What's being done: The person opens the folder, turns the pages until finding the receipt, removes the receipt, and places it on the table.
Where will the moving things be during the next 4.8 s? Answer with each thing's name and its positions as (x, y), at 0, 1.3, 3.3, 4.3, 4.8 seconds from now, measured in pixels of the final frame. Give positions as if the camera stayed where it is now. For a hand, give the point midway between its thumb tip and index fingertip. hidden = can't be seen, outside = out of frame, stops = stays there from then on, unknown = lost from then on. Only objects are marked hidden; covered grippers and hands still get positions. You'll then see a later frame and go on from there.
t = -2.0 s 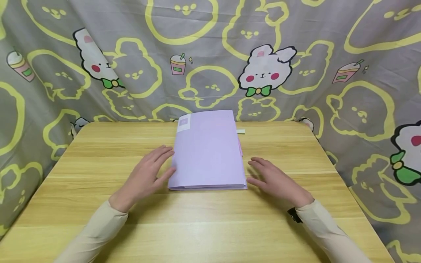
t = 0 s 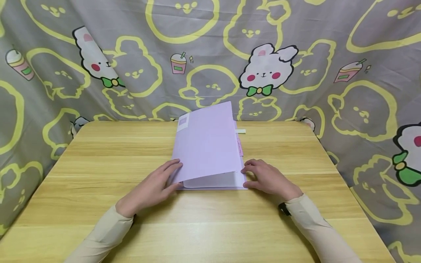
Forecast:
purple folder: (207, 148) (179, 150) (168, 150) stops
left hand: (181, 175) (168, 167) (106, 148) (105, 162) (132, 173)

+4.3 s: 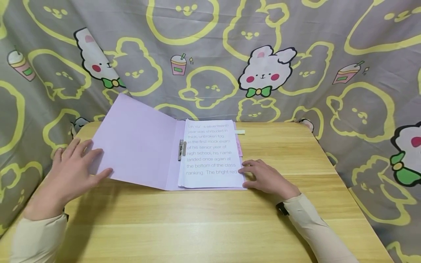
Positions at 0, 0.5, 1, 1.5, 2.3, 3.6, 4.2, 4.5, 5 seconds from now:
left hand: (105, 162) (132, 173) (149, 178) (149, 179) (149, 179) (149, 179) (149, 178) (147, 176) (146, 175)
right hand: (242, 180) (242, 180) (242, 176) (240, 157) (237, 152) (230, 146) (219, 145) (214, 144) (207, 144)

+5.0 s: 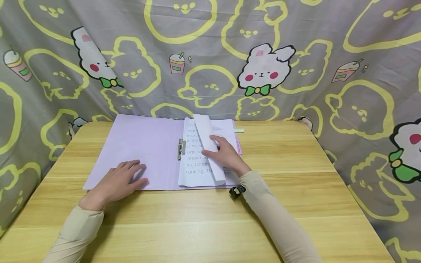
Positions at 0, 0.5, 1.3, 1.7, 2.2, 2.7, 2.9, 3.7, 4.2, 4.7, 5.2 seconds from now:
white page with large print: (209, 148) (200, 149) (184, 153) (172, 156) (164, 156) (161, 154) stops
white page with small print on both sides: (224, 133) (224, 133) (224, 133) (224, 133) (224, 133) (224, 133) (224, 133) (224, 133) (224, 133) (224, 133) (211, 152)
right hand: (206, 144) (198, 147) (186, 151) (179, 154) (173, 160) (170, 168) (171, 169) (212, 144) (234, 140) (233, 143) (232, 144)

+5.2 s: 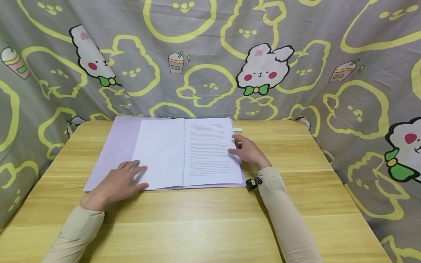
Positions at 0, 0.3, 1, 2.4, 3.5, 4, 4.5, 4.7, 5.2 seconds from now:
white page with small print on both sides: (210, 150) (211, 150) (211, 148) (210, 148) (199, 149) (190, 151) (182, 151) (177, 152) (166, 152)
right hand: (231, 143) (231, 142) (232, 141) (212, 138) (198, 142) (193, 145) (188, 146) (185, 147) (179, 150)

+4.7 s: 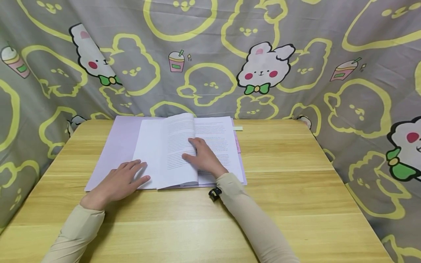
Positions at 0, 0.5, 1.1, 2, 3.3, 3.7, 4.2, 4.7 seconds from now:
white page with small print on both sides: (178, 151) (166, 151) (164, 151) (160, 152) stops
right hand: (186, 146) (179, 149) (174, 160) (193, 148) (233, 140) stops

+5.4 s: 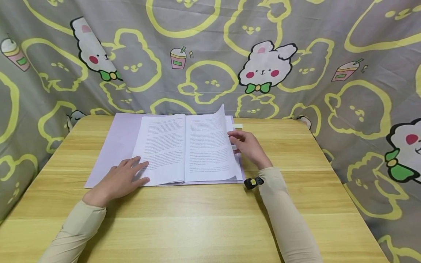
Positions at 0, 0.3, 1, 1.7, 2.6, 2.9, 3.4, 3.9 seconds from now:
white page with small print and blank back: (210, 145) (209, 145) (209, 144) (200, 146) (187, 149) (184, 149) (173, 151) (164, 147)
right hand: (229, 137) (223, 137) (211, 140) (203, 142) (192, 145) (190, 146) (184, 148) (179, 150)

